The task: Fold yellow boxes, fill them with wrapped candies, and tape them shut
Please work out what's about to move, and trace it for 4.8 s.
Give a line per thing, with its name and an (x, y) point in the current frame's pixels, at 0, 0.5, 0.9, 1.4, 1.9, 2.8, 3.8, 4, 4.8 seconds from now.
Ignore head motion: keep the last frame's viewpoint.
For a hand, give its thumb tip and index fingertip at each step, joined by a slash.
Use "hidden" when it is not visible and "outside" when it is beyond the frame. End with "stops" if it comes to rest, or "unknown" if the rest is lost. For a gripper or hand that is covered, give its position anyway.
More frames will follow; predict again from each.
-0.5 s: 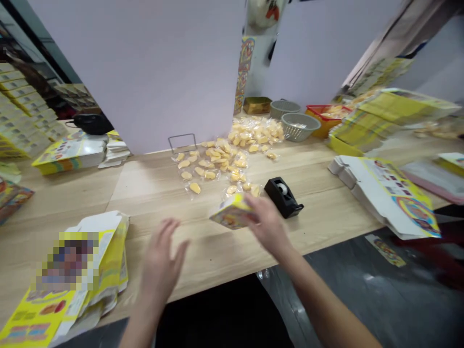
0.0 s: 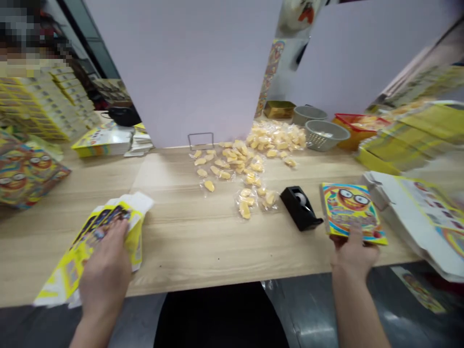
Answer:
yellow printed candy box: (352, 213) (190, 185) (186, 181) stops
yellow printed candy box: (102, 242) (148, 220) (220, 233) (211, 266) (232, 261) (226, 285) (235, 269) (247, 242) (241, 230)
left hand: (124, 247)/(128, 220) (149, 253)/(151, 236) (224, 253)/(207, 225) (225, 280)/(228, 239) (223, 251)/(204, 219) (225, 250)/(215, 234) (224, 242)/(226, 236) (224, 240)/(225, 235) (218, 232)/(213, 224)
right hand: (349, 221)/(358, 224) (190, 195)/(188, 200) (236, 232)/(229, 231) (223, 251)/(232, 247) (245, 238)/(250, 222) (252, 258)/(231, 249) (252, 257)/(250, 245) (295, 235)/(298, 220) (325, 220)/(322, 224)

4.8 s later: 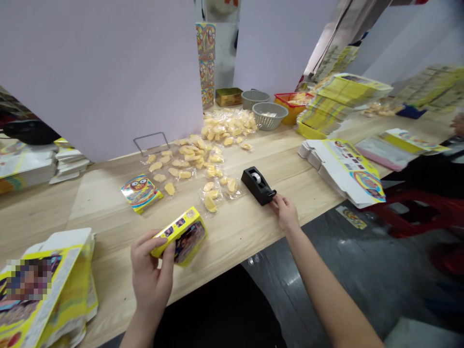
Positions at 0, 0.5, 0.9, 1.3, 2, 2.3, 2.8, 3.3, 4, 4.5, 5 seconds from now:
yellow printed candy box: (183, 239) (173, 232) (177, 230) (173, 240) (164, 256) (162, 253) (156, 258) (156, 258) (156, 258) (156, 258) (157, 262)
wrapped yellow candy: (210, 204) (210, 204) (210, 204) (210, 204) (204, 221) (206, 218) (238, 212) (228, 214) (210, 234) (214, 232) (177, 299)
wrapped yellow candy: hidden hidden hidden hidden (206, 198) (206, 198) (207, 194) (194, 202) (194, 210) (204, 216) (213, 221)
left hand: (171, 244)/(162, 238) (173, 245)/(173, 237) (174, 247)/(182, 229) (135, 254)/(144, 236) (171, 279)/(171, 247) (172, 255)/(170, 239) (210, 199)/(211, 194) (200, 193)/(203, 199) (175, 187)/(188, 197) (209, 218)/(198, 211) (161, 246)/(164, 236)
right hand: (277, 194)/(276, 199) (191, 231)/(194, 203) (187, 231)/(199, 201) (195, 244)/(189, 234) (203, 225)/(199, 212) (206, 219)/(205, 213) (239, 204)/(226, 204) (228, 207)/(221, 219) (203, 238)/(200, 236) unknown

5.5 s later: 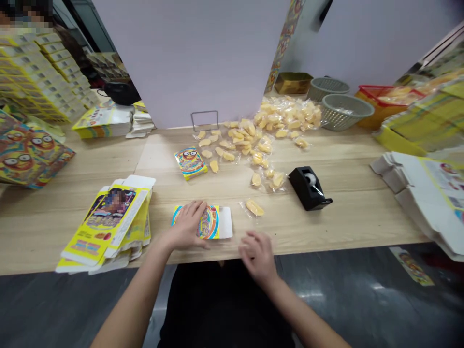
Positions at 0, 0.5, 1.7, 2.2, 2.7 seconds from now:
wrapped yellow candy: (254, 208) (249, 213) (226, 216) hidden hidden
left hand: (210, 244)/(208, 203) (229, 278)/(234, 279) (216, 240)/(212, 207) (215, 241)/(212, 206) (253, 185)/(249, 172)
right hand: (242, 242)/(240, 236) (252, 221)/(249, 210) (231, 227)/(226, 213) (253, 186)/(253, 187) unknown

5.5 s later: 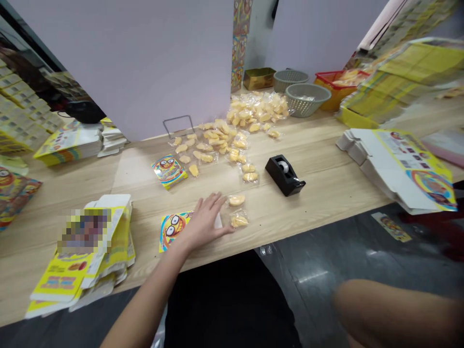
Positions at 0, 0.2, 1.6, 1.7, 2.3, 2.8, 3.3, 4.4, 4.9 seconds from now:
yellow printed candy box: (185, 229) (190, 226) (182, 225) (184, 221) (200, 217) (196, 222) (192, 224) (193, 217) (191, 218)
left hand: (231, 231)/(226, 199) (206, 248)/(199, 206) (205, 242)/(194, 208) (209, 233)/(187, 202) (193, 218)/(193, 209) (194, 222)/(185, 213) (194, 225)/(185, 216) (193, 223)/(178, 210) (195, 222)/(183, 211)

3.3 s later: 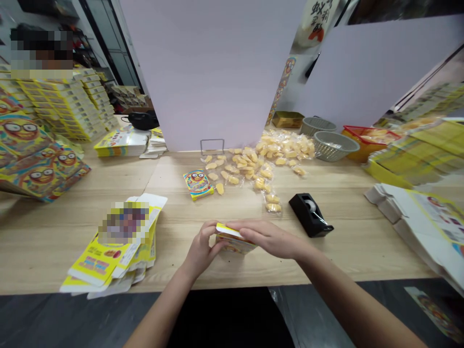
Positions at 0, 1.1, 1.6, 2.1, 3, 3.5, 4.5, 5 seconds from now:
yellow printed candy box: (235, 239) (234, 237) (232, 235) (232, 233) (245, 225) (244, 225) (249, 226) (212, 189)
left hand: (224, 240)/(220, 230) (223, 239)/(214, 222) (224, 238)/(215, 224) (223, 235)/(230, 231) (241, 226)/(249, 219) (243, 227)/(250, 222) (241, 231)/(244, 221) (138, 237)/(140, 217)
right hand: (240, 232)/(224, 226) (249, 244)/(231, 230) (238, 235)/(226, 224) (244, 236)/(234, 218) (330, 217)/(327, 220) (335, 229)/(329, 233) (257, 228)/(261, 208) (223, 183)/(222, 189)

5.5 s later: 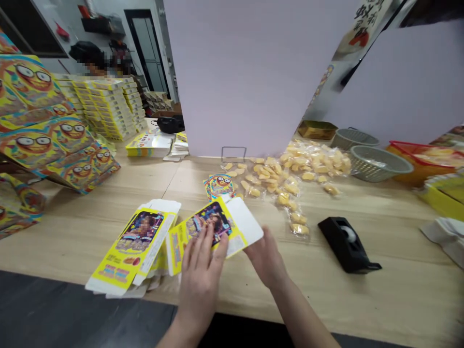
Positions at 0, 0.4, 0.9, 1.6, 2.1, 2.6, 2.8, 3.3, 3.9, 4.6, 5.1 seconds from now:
yellow printed candy box: (210, 232) (269, 255) (267, 286) (279, 305) (274, 294) (276, 305) (273, 308) (281, 308) (280, 253) (283, 255) (290, 251)
left hand: (216, 262)/(230, 239) (248, 262)/(250, 254) outside/(277, 269) (261, 269)/(256, 252) (262, 267)/(244, 244) (267, 271)/(252, 244) (268, 275)/(254, 246) (265, 263)/(270, 254) (267, 249)/(269, 243) (266, 251)/(272, 245) (271, 263)/(286, 257)
right hand: (265, 231)/(244, 223) (302, 250)/(314, 234) (272, 297)/(282, 287) (293, 274)/(294, 279) (303, 265)/(290, 246) (304, 274)/(289, 269) (289, 270)/(274, 252) (299, 273)/(287, 247) (398, 254)/(382, 256) (379, 269)/(366, 269) (297, 256)/(299, 229)

